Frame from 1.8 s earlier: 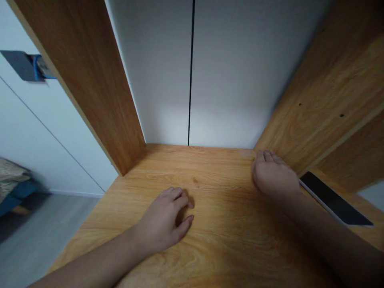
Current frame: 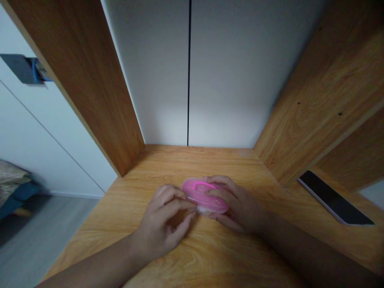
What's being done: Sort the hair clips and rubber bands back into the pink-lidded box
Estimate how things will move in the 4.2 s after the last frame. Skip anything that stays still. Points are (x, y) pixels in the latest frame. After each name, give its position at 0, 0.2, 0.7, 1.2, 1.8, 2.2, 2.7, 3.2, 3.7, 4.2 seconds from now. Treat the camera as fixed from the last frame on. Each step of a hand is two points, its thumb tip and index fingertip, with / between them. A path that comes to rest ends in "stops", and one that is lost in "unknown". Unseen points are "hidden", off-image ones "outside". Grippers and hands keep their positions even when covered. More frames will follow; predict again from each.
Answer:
clear plastic box with pink handle: (204, 198) (201, 198) (193, 201) (193, 201) (194, 201) (193, 201) (196, 202) (194, 196) (196, 195) (197, 193)
pink oval tray: (204, 195) (201, 196) (193, 200) (193, 201) (194, 200) (193, 200) (196, 200) (194, 195) (196, 192) (197, 192)
left hand: (190, 213)/(197, 206) (198, 222)/(188, 179) (199, 221)/(190, 186) (201, 225)/(189, 193) (201, 226)/(187, 195) (201, 225)/(186, 196) (203, 226)/(189, 192) (196, 216)/(193, 185) (192, 214)/(183, 175) (192, 209)/(183, 176)
right hand: (212, 215)/(205, 194) (217, 211)/(205, 196) (203, 214)/(199, 193) (208, 211)/(195, 192) (208, 211)/(197, 197) (209, 210)/(197, 202) (213, 211)/(198, 195) (212, 207)/(200, 192) (205, 214)/(203, 200) (204, 207)/(203, 201)

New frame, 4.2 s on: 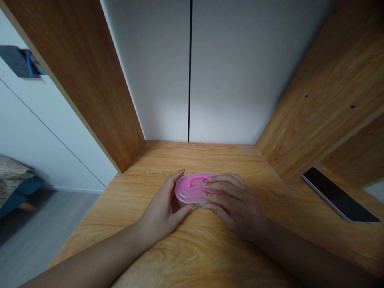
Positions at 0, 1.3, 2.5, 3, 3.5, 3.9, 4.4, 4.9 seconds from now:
clear plastic box with pink handle: (197, 190) (199, 188) (200, 182) (199, 180) (199, 180) (201, 180) (201, 171) (201, 171)
pink oval tray: (197, 188) (199, 185) (200, 184) (200, 183) (200, 184) (202, 184) (203, 188) (197, 198)
bunch of small rubber bands: hidden hidden (201, 183) (200, 183) (201, 183) (203, 182) (203, 187) (197, 195)
left hand: (193, 205)/(184, 172) (187, 196)/(183, 172) (189, 198)/(176, 164) (189, 198)/(179, 168) (189, 198)/(184, 173) (189, 197)/(185, 172) (196, 205)/(185, 171) (189, 214)/(185, 179)
right hand: (205, 204)/(204, 197) (215, 193)/(209, 184) (213, 192)/(212, 170) (206, 197)/(205, 173) (209, 195)/(207, 174) (210, 194)/(209, 174) (211, 202)/(210, 181) (210, 227)/(209, 188)

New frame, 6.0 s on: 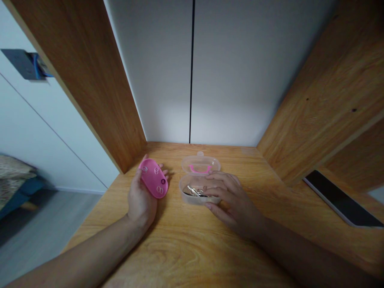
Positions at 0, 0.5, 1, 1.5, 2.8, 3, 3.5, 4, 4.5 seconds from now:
pink oval tray: (154, 178) (153, 179) (153, 179) (156, 179) (177, 212) (183, 210) (170, 191) (174, 194) (165, 188)
bunch of small rubber bands: (156, 178) (156, 181) (158, 187) (161, 190) hidden hidden (175, 199) hidden hidden
pile of silver and black hair clips: (196, 191) (196, 191) (196, 191) (196, 191) (200, 187) stops
left hand: (142, 165)/(148, 156) (142, 166)/(149, 157) (145, 166)/(151, 157) (150, 168)/(156, 158) (170, 224)/(183, 189) (178, 220)/(195, 193) (167, 190)/(180, 175) (167, 191)/(176, 173) (161, 180)/(165, 165)
right hand: (208, 202)/(202, 194) (210, 201)/(204, 197) (210, 200)/(204, 197) (210, 200)/(204, 198) (214, 192)/(209, 191) stops

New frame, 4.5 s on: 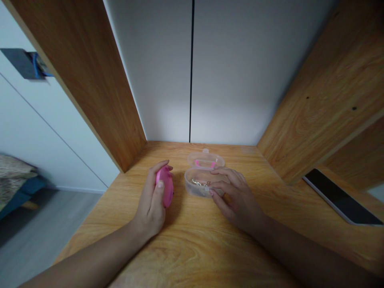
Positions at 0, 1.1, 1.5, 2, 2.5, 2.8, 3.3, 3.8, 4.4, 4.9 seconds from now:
clear plastic box with pink handle: (205, 176) (213, 170) (215, 170) (214, 170) (215, 170) (205, 174) (206, 175) (203, 175) (202, 178) (205, 183)
pink oval tray: (165, 186) (153, 169) (151, 171) (152, 174) stops
pile of silver and black hair clips: (200, 184) (207, 181) (209, 180) (208, 180) (207, 179) (201, 181) (204, 183) (201, 188) (200, 187) (200, 191)
left hand: (161, 179)/(165, 164) (154, 167)/(142, 158) (153, 172)/(140, 161) (196, 208)/(196, 178) (194, 204)/(191, 190) (183, 194)/(180, 192) (188, 198)/(190, 172) (190, 194)/(186, 190) (189, 198)/(184, 173) (192, 206)/(190, 185)
right hand: (214, 190)/(209, 189) (217, 183)/(213, 182) (218, 180)/(214, 180) (217, 182)/(212, 182) (217, 182)/(212, 181) (212, 189)/(205, 188) (220, 178)/(222, 165) (216, 186)/(213, 167) (216, 186)/(214, 169) (218, 187)/(216, 174)

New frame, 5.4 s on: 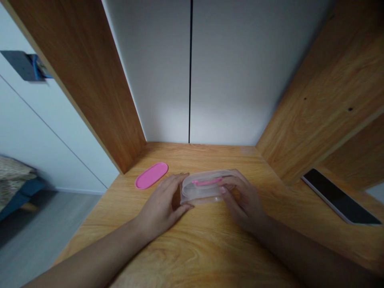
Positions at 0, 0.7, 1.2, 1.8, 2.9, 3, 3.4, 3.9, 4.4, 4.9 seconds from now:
clear plastic box with pink handle: (206, 186) (204, 186) (201, 174) (213, 159) (200, 171) (199, 171) (199, 171) (199, 167) stops
pile of silver and black hair clips: (199, 190) (202, 210) (202, 210) (202, 210) (202, 210) (202, 210) (202, 210) (204, 215) stops
left hand: (190, 204)/(190, 178) (183, 195)/(188, 176) (180, 188)/(176, 164) (187, 196)/(186, 173) (184, 196)/(179, 189) (184, 196)/(181, 182) (187, 205)/(198, 183) (201, 230)/(201, 224) (200, 228)/(193, 220) (196, 217)/(201, 212)
right hand: (222, 187)/(217, 186) (224, 194)/(214, 194) (218, 193)/(212, 178) (221, 176)/(220, 167) (214, 182)/(212, 180) (213, 182)/(211, 179) (214, 184)/(212, 176) (213, 204)/(205, 203) (208, 217)/(205, 213) (209, 205)/(207, 202)

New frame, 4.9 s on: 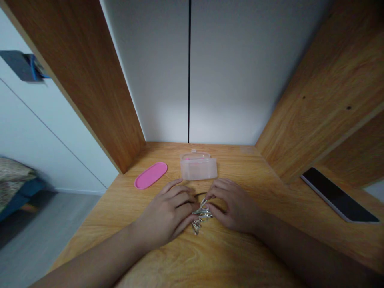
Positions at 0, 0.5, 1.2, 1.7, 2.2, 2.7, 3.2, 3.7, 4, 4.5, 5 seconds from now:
gold hair clip with ornament: hidden hidden (196, 197) (197, 196) (198, 196) (198, 196) (200, 197) (189, 189) (198, 205) (197, 201) (186, 188)
gold hair clip with ornament: hidden hidden hidden (208, 204) (207, 199) (211, 205) (209, 197) (214, 198) (204, 205) (208, 207) (210, 182)
left hand: (196, 217)/(201, 212) (196, 216)/(201, 213) (184, 198)/(186, 203) (195, 213)/(199, 215) (187, 199)/(194, 195) (186, 198)/(193, 192) (189, 202)/(197, 196) (191, 199)/(191, 193) (197, 212)/(201, 199) (199, 212)/(198, 191) (192, 198)/(192, 199)
right hand: (209, 205)/(207, 202) (214, 201)/(207, 198) (209, 203)/(205, 204) (214, 204)/(203, 198) (217, 201)/(209, 198) (224, 206)/(216, 207) (223, 198)/(214, 196) (214, 201)/(210, 197) (210, 209)/(208, 207) (201, 213)/(201, 212) (208, 191)/(207, 194)

